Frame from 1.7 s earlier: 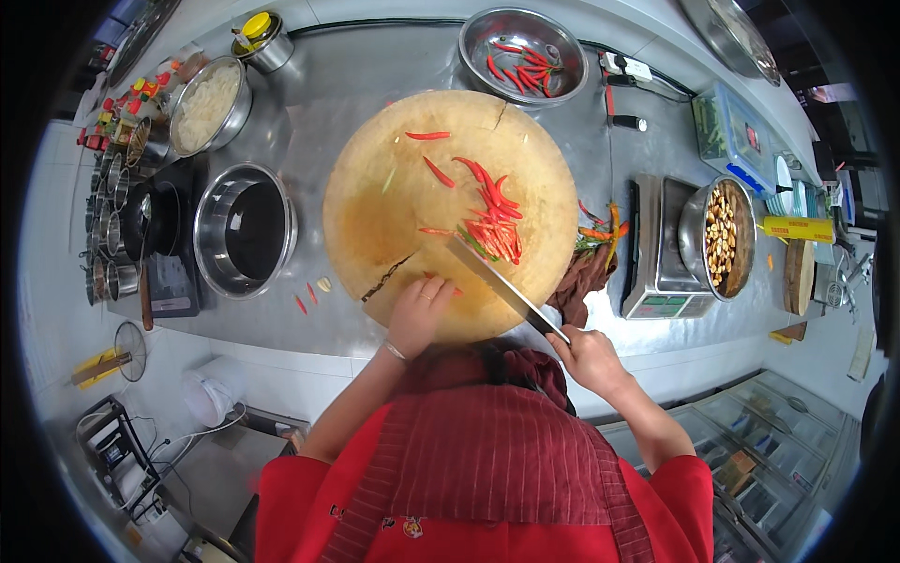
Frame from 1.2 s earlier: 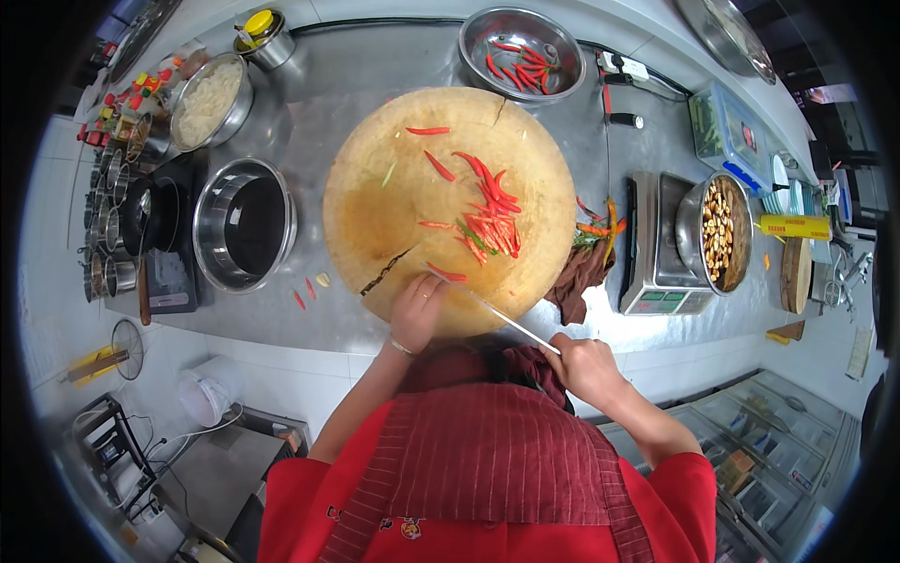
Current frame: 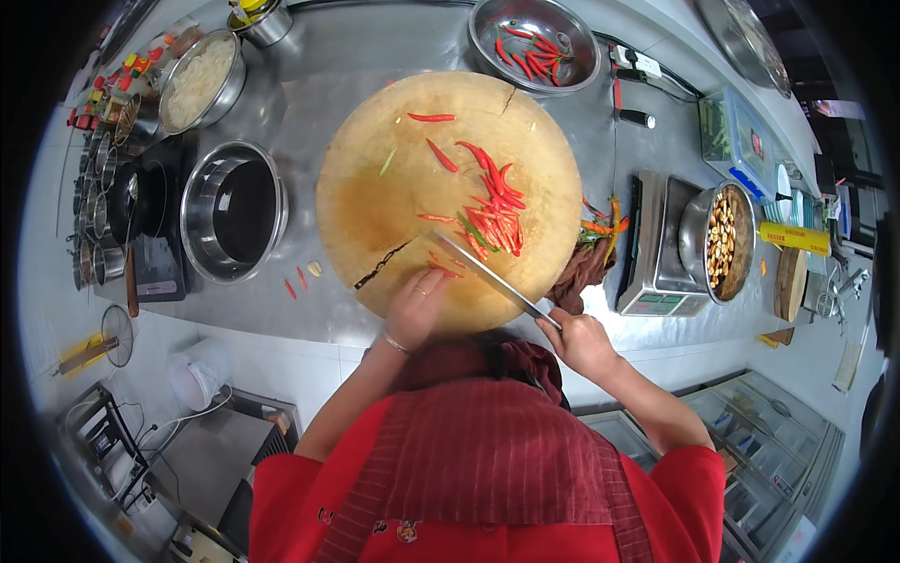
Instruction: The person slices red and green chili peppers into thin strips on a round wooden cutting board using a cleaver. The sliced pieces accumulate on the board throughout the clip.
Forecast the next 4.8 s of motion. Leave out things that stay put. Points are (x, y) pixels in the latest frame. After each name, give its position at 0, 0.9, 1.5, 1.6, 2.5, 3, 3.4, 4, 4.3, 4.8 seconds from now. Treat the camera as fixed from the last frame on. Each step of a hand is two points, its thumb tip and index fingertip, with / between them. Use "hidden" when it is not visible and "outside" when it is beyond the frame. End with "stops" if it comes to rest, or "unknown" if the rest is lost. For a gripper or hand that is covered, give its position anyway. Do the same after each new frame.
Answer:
steel cleaver: (488, 276) (499, 265) (505, 261) (493, 265) (492, 303) (487, 289) (487, 304) (483, 284) (501, 284) (488, 300)
red chili pepper: (443, 156) (443, 156) (417, 212) (441, 271) (448, 273) (450, 274) (452, 276) (456, 268) stops
left hand: (437, 295)/(445, 276) (430, 276)/(437, 264) (406, 220)/(413, 210) (428, 273)/(435, 259) (436, 287)/(440, 273) (435, 287)/(441, 272) (436, 289)/(443, 274) (437, 292)/(443, 275) (444, 286)/(454, 272) (446, 285)/(454, 273)
right hand: (540, 328)/(556, 328) (540, 335)/(552, 340) (554, 324)/(563, 328) (549, 326)/(559, 330) (545, 353)/(560, 351) (538, 352)/(554, 354) (542, 357)/(559, 356) (538, 345)/(556, 348) (544, 354)/(561, 359) (529, 371)/(546, 374)

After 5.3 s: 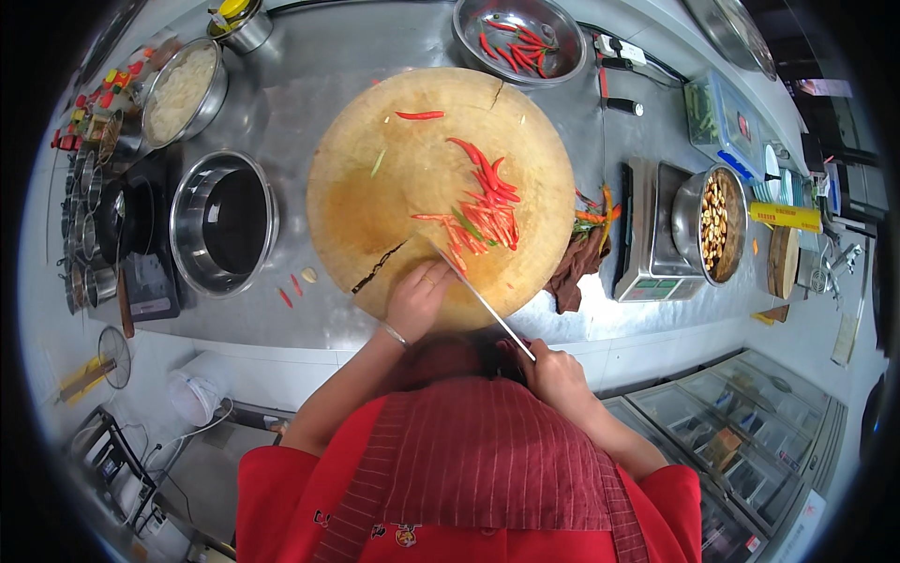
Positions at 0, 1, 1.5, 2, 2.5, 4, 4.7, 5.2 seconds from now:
steel cleaver: (478, 297) (452, 318) (482, 270) (485, 303) (464, 293) (473, 292) (478, 285) (485, 304)
red chili pepper: (465, 148) (451, 234) (444, 277) (436, 278) (431, 281) (434, 280) (429, 271) (432, 283)
left hand: (440, 288)/(449, 270) (470, 174)/(482, 169) (429, 283)/(435, 266) (430, 290)/(434, 276) (432, 293)/(436, 280) (431, 297)/(436, 282) (411, 291)/(415, 270) (414, 297)/(418, 279)
right hand: (525, 359)/(535, 354) (530, 356)/(546, 349) (544, 323)/(553, 323) (540, 346)/(544, 331) (526, 337)/(535, 329) (533, 337)/(551, 335) (535, 337)/(548, 337) (540, 341)/(560, 340)

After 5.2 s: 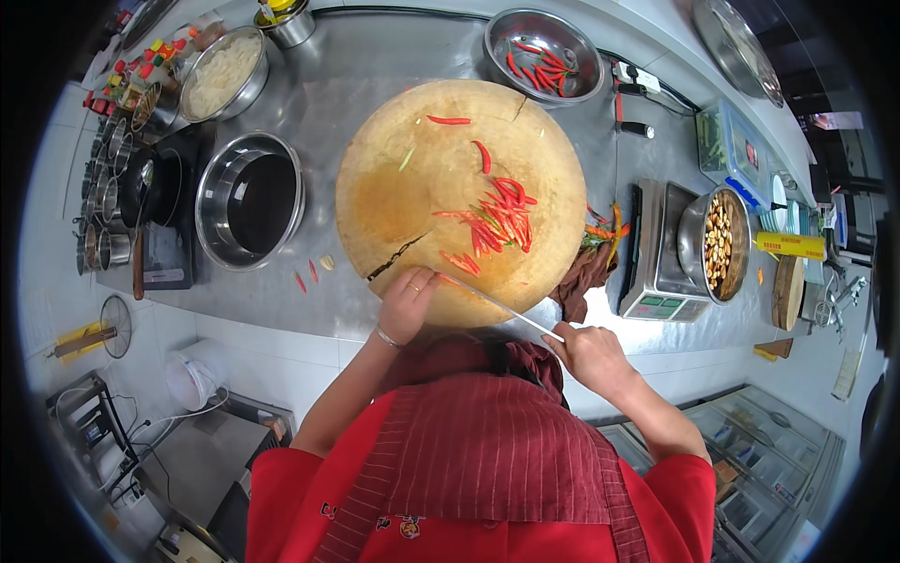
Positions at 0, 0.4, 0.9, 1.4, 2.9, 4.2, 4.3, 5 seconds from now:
steel cleaver: (496, 303) (499, 306) (494, 287) (501, 270) (489, 278) (478, 263) (481, 268) (485, 280)
red chili pepper: (484, 155) (484, 155) (484, 155) (453, 153) (458, 267) (452, 267) stops
left hand: (428, 292)/(434, 275) (429, 295)/(436, 277) (409, 245)/(417, 225) (445, 165)/(452, 159) (446, 288)/(454, 272) (434, 286)/(442, 271) (434, 287)/(442, 271) (435, 289)/(441, 279)
right hand: (547, 342)/(566, 343) (548, 341)/(567, 338) (541, 341)/(549, 341) (550, 322)/(561, 325) (539, 335)/(555, 340) (525, 328)/(540, 331) (529, 329)/(544, 333) (531, 339)/(544, 344)

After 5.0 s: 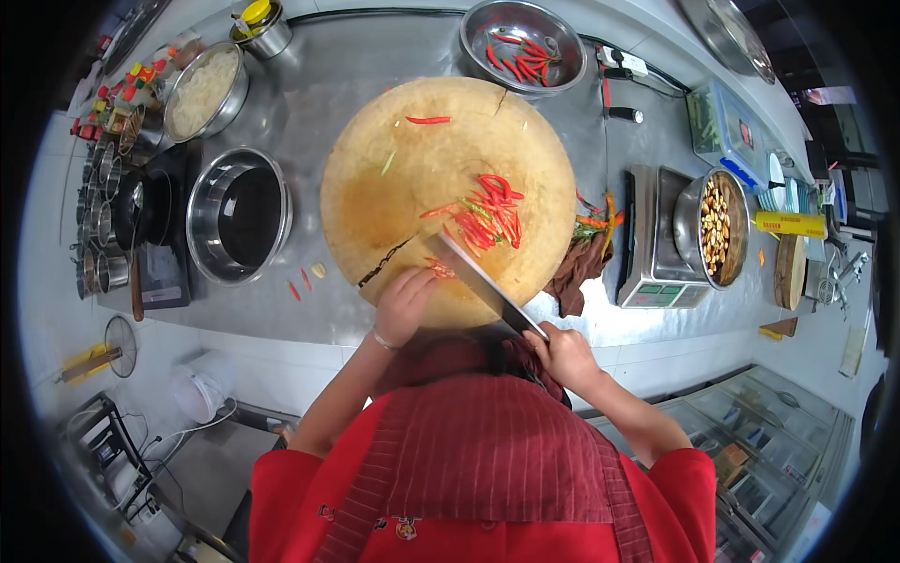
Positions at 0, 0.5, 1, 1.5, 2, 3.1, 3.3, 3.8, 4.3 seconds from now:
steel cleaver: (478, 279) (456, 322) (460, 321) (492, 275) (494, 263) (497, 299) (499, 302) (501, 314) (479, 294)
bunch of red chili peppers: (496, 186) (507, 193) (506, 197) (403, 170) (439, 258) stops
left hand: (428, 291)/(433, 280) (495, 189)/(505, 182) (488, 202)/(495, 191) (394, 172)/(396, 166) (439, 294)/(449, 274) (448, 282)/(453, 268) stops
right hand: (528, 336)/(541, 341) (530, 361)/(541, 353) (525, 360)/(534, 350) (544, 322)/(555, 326) (546, 316)/(557, 321) (545, 357)/(557, 356) (548, 356)/(561, 355) (557, 373)/(567, 366) (528, 342)/(540, 339)

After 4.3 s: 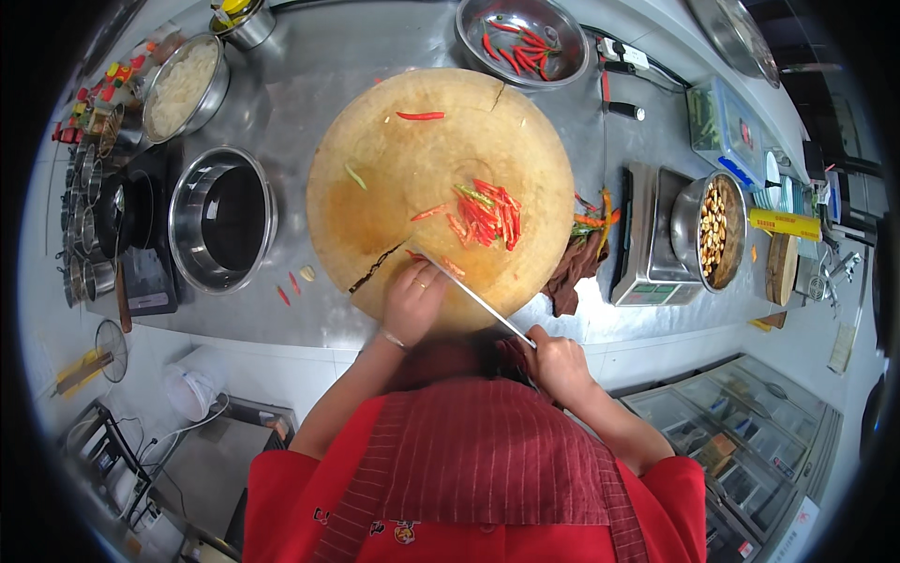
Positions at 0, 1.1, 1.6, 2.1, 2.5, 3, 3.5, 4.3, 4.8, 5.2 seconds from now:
steel cleaver: (472, 296) (493, 267) (493, 263) (495, 294) (493, 304) (485, 296) (480, 297) (485, 302) (477, 278) (476, 296)
bunch of red chili peppers: (435, 263) hidden hidden hidden (437, 280) (439, 280) (422, 285) (434, 281) stops
left hand: (439, 287)/(443, 272) (434, 270)/(436, 258) (435, 264)/(441, 248) (434, 273)/(438, 261) (433, 282)/(439, 261) (433, 282)/(438, 264) (401, 276)/(411, 264) (423, 285)/(427, 270) stops
right hand: (523, 345)/(535, 340) (526, 331)/(535, 340) (543, 335)/(557, 338) (540, 353)/(552, 355) (544, 359)/(556, 357) (537, 347)/(550, 345) (533, 353)/(544, 351) (545, 353)/(557, 350) (526, 339)/(539, 340) (528, 350)/(547, 352)

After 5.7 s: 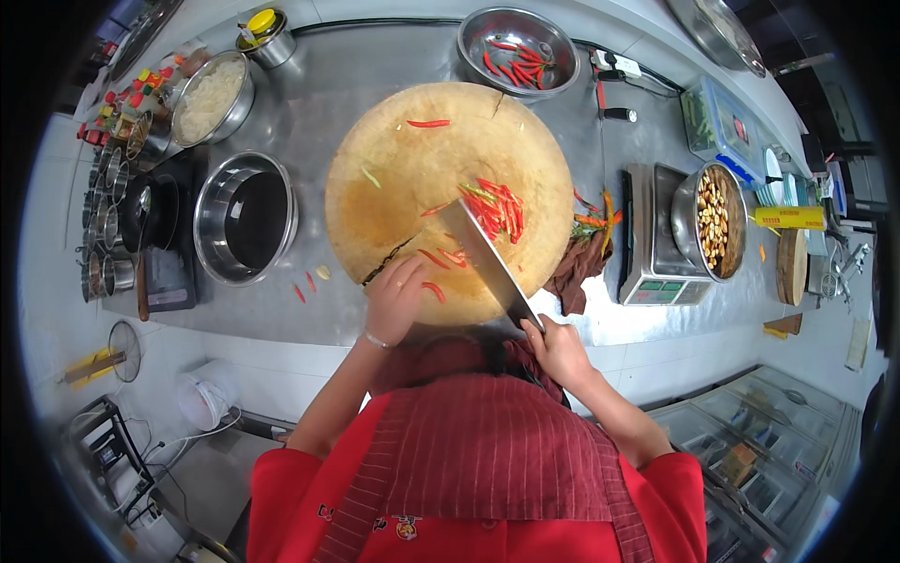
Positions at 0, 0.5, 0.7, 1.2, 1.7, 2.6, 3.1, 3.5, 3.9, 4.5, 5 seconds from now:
steel cleaver: (487, 259) (494, 257) (494, 268) (493, 306) (481, 277) (489, 262) (494, 304) (474, 282) (477, 312) (487, 256) (486, 293)
bunch of red chili peppers: (433, 276) (444, 270) (452, 277) (452, 274) (451, 274) (449, 269) (453, 279) (453, 277) hidden hidden hidden
red chili pepper: (429, 124) (429, 124) (429, 124) (429, 124) (429, 124) (429, 124) (429, 124) (429, 124) (429, 124) (440, 265) (444, 270)
left hand: (421, 285)/(427, 269) (433, 283)/(440, 267) (441, 291)/(449, 273) (442, 287)/(448, 272) (441, 288)/(447, 271) (442, 292)/(451, 280) (435, 286)/(441, 269) (436, 290)/(442, 274) (395, 164)/(401, 148) (433, 274)/(436, 262) (433, 290)/(439, 273)
right hand: (524, 326)/(533, 328) (542, 318)/(555, 324) (544, 326)/(557, 329) (540, 365)/(554, 358) (525, 337)/(537, 340) (528, 323)/(537, 331) (542, 344)/(559, 345) (523, 336)/(538, 340) (535, 348)/(549, 345) (545, 311)/(556, 315) (548, 336)/(565, 334)

